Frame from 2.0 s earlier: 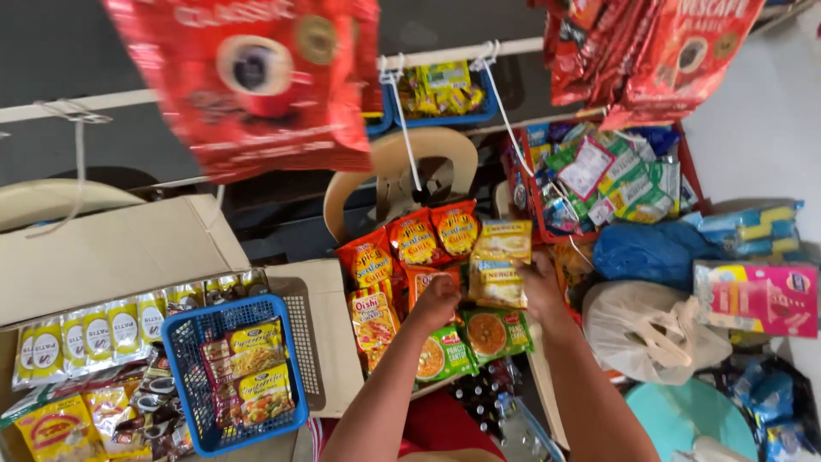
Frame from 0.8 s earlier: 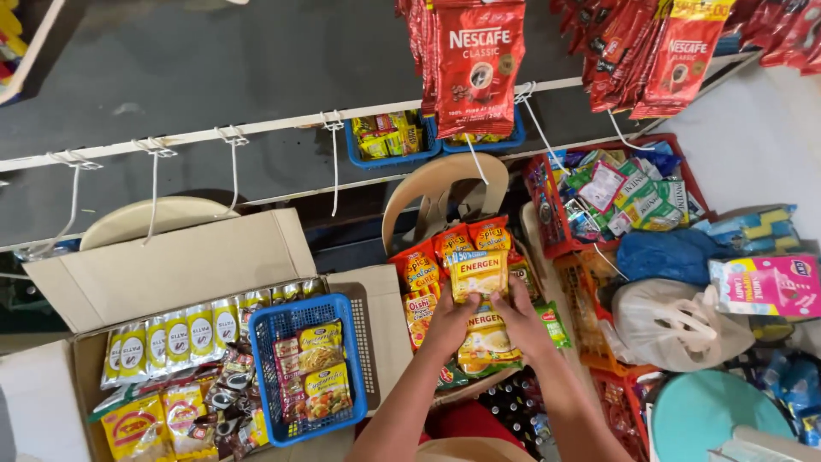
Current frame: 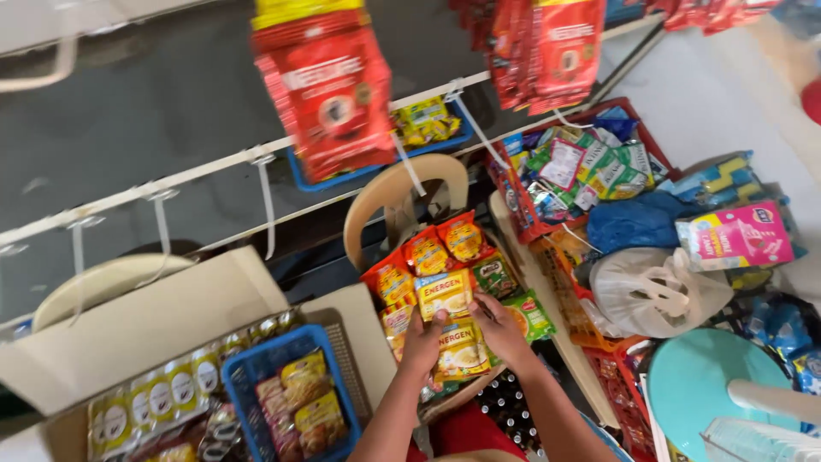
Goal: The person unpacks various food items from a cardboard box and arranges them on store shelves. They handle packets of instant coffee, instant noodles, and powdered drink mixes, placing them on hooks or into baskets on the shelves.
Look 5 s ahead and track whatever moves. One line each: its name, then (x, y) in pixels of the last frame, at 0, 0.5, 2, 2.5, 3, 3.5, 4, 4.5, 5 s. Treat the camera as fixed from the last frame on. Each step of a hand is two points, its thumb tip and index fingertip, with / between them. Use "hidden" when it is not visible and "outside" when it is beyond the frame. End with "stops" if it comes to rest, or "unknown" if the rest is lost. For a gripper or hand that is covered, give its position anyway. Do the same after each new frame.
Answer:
yellow Energen sachet strip: (453, 323) (475, 293) (404, 331) (387, 345) (283, 423) outside outside (299, 405) (311, 394)
green Milo and brown Energen sachet bunch: (494, 273) (494, 273) (486, 263) (510, 254) (353, 337) (266, 368) (273, 411) (247, 413) (247, 413)
left hand: (443, 311)/(437, 301) (466, 281)/(455, 273) (389, 323)/(388, 313) (371, 336)/(370, 323) (268, 419)/(272, 401) outside outside/(199, 461) (293, 405)/(289, 389) (275, 424)/(248, 409)
right hand: (472, 305)/(468, 294) (506, 277)/(512, 272) (483, 271)/(502, 252) (511, 261)/(516, 244) (370, 337)/(370, 310) (284, 364)/(288, 350) (301, 425)/(313, 400) (314, 403)/(318, 387) (346, 393)/(355, 363)

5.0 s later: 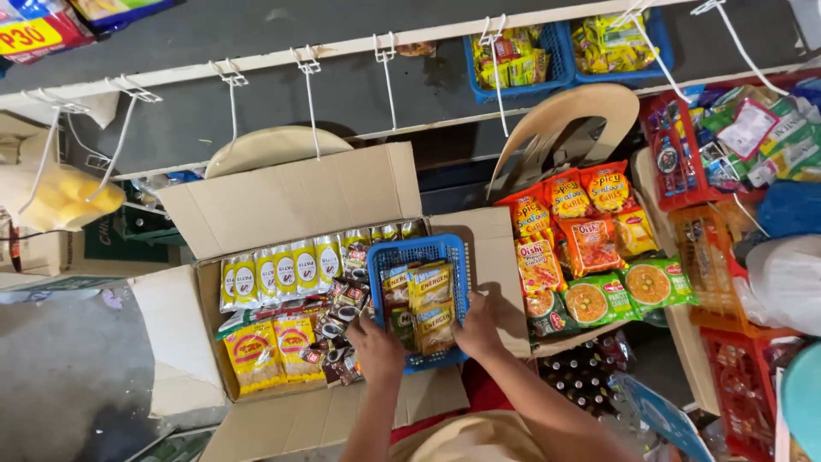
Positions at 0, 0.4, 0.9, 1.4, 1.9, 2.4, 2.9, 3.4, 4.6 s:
blue plastic basket: (419, 302) (412, 304) (489, 269) (669, 236) (810, 126) (751, 72) (717, 56) hidden (705, 39)
left hand: (391, 329)/(370, 308) (374, 346)/(367, 333) (438, 309)/(427, 285) (602, 262)/(597, 242) (723, 158)/(707, 144) (698, 122)/(676, 108) (576, 225)/(573, 210) (556, 251)/(552, 220) (445, 324)/(440, 317)
right hand: (455, 320)/(468, 294) (458, 316)/(460, 298) (538, 290)/(541, 262) (693, 297)/(696, 277) (799, 195)/(812, 192) (733, 112)/(744, 109) (691, 94)/(698, 89) (615, 254)/(618, 239) (517, 302)/(512, 294)

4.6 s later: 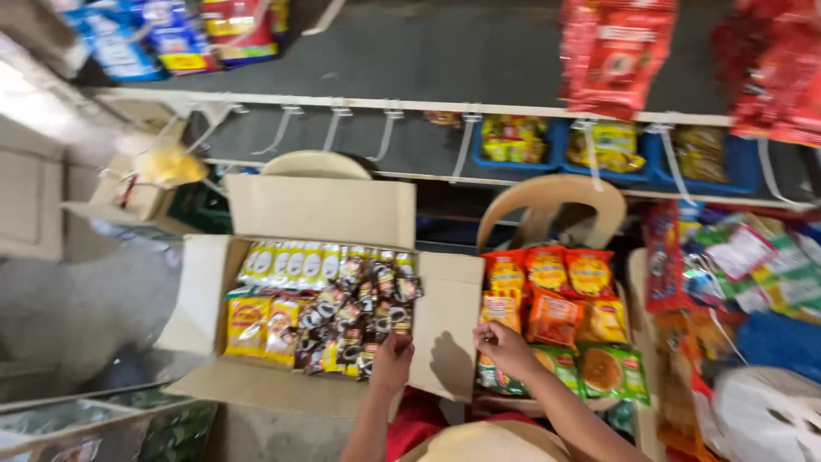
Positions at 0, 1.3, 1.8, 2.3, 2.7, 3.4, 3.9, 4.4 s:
large cardboard box of sachets: (323, 308) (323, 308) (323, 308) (319, 302) (310, 309) (313, 301) (316, 282) (316, 282)
dark green noodle packet: (498, 375) (498, 375) (498, 375) (498, 375) (498, 375) (498, 375) (511, 353) (504, 357)
left hand: (411, 346)/(409, 340) (376, 329)/(379, 325) (475, 365)/(498, 360) (459, 372)/(466, 360) (360, 363)/(374, 345) (403, 354)/(405, 332) (506, 371)/(506, 349) (510, 366)/(508, 359)
right hand: (475, 340)/(475, 334) (405, 354)/(411, 349) (504, 379)/(506, 375) (473, 376)/(470, 356) (390, 388)/(392, 356) (437, 368)/(442, 357) (578, 381)/(598, 376) (563, 369)/(600, 361)

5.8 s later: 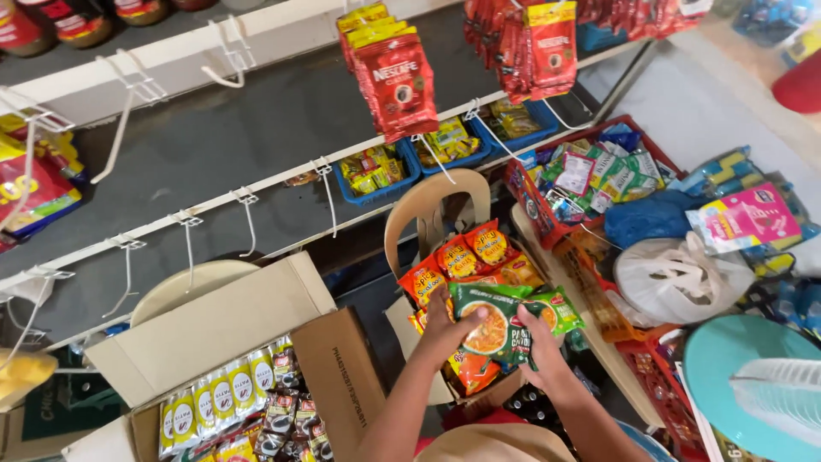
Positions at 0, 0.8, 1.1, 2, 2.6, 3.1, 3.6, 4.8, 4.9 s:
light green noodle packet: (498, 295) (475, 307) (468, 307) (480, 320) (490, 321) (519, 329) (486, 328) (313, 417) (296, 421)
light green noodle packet: (554, 314) (554, 314) (554, 314) (554, 314) (551, 319) (557, 327) (490, 309) hidden hidden
dark green noodle packet: (494, 329) (480, 335) (479, 339) (483, 372) (483, 372) (483, 372) (483, 372) hidden hidden
left hand: (484, 311)/(443, 286) (461, 304)/(458, 296) (457, 309)/(451, 294) (473, 326)/(462, 313) (474, 326)/(472, 317) (491, 319)/(494, 312) (488, 325)/(475, 307) (279, 407)/(295, 383) (264, 408)/(278, 382)
right hand: (522, 308)/(505, 307) (489, 334)/(529, 280) (486, 354)/(481, 303) (552, 337)/(571, 344) (569, 324)/(580, 329) (566, 339)/(572, 329) (500, 329)/(507, 301) (337, 404)/(337, 359) (326, 410)/(326, 365)

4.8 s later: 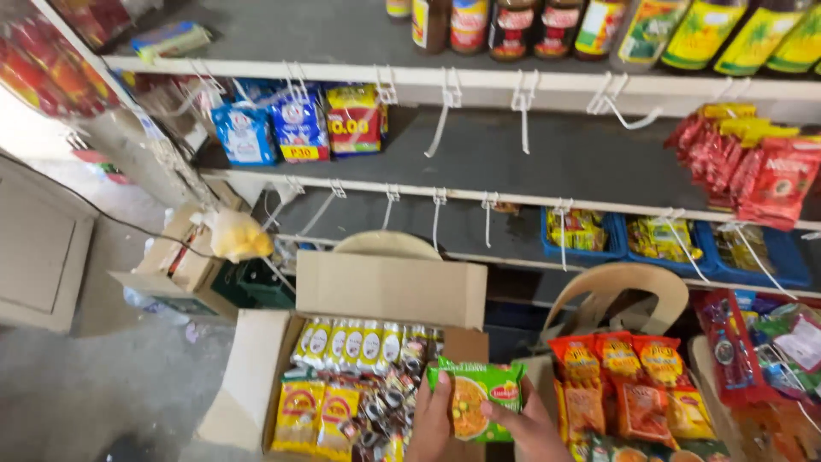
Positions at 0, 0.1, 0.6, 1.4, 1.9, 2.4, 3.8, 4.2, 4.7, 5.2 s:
light green noodle packet: (477, 399) (458, 394) (400, 373) (399, 271) (430, 132) hidden (422, 114) stops
light green noodle packet: hidden hidden hidden (402, 249) (433, 118) hidden hidden (432, 120) stops
left hand: (443, 375)/(456, 365) (426, 369)/(438, 357) (382, 347)/(391, 338) (390, 283)/(385, 248) (420, 140)/(408, 132) (434, 137)/(427, 126) (411, 260)/(408, 230) (487, 392)/(496, 362) outside/(637, 451) outside/(640, 440)
right hand: (486, 405)/(493, 369) (470, 404)/(480, 368) (410, 392)/(431, 351) (412, 298)/(431, 266) (430, 150)/(448, 128) (451, 154)/(457, 152) (425, 274)/(434, 248) (488, 401)/(502, 381) outside/(646, 452) outside

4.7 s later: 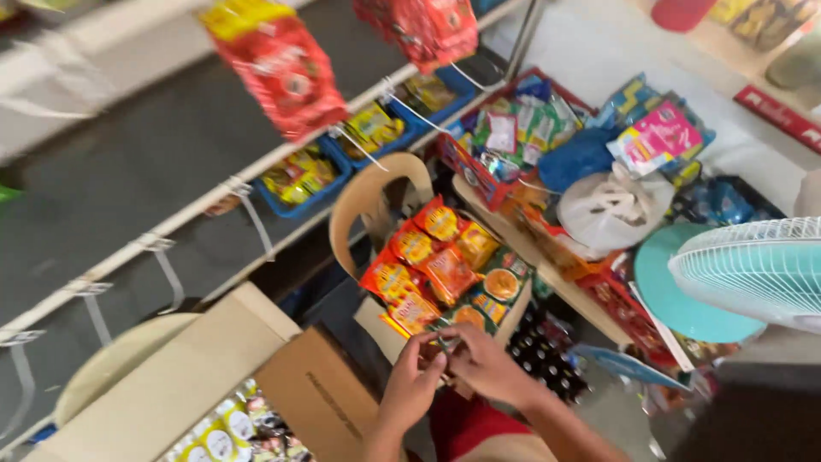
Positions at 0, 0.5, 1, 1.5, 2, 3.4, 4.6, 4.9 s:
dark green noodle packet: (467, 321) (472, 325) (472, 332) (455, 337) (448, 341) (448, 342) (442, 334) (469, 348)
dark green noodle packet: (504, 280) (507, 276) (503, 275) (502, 282) (517, 276) (454, 315) (475, 312) (485, 313)
left hand: (443, 357)/(437, 337) (469, 331)/(445, 303) (471, 340)/(455, 311) (448, 334)/(437, 324) (434, 338)/(436, 335) (445, 337)/(427, 318) (449, 298)/(422, 272) (498, 321)/(490, 293)
right hand: (450, 363)/(440, 334) (525, 271)/(529, 255) (517, 280)/(523, 264) (512, 278)/(530, 266) (522, 283)/(521, 273) (463, 329)/(448, 315) (490, 294)/(472, 295) (494, 311)/(467, 311)

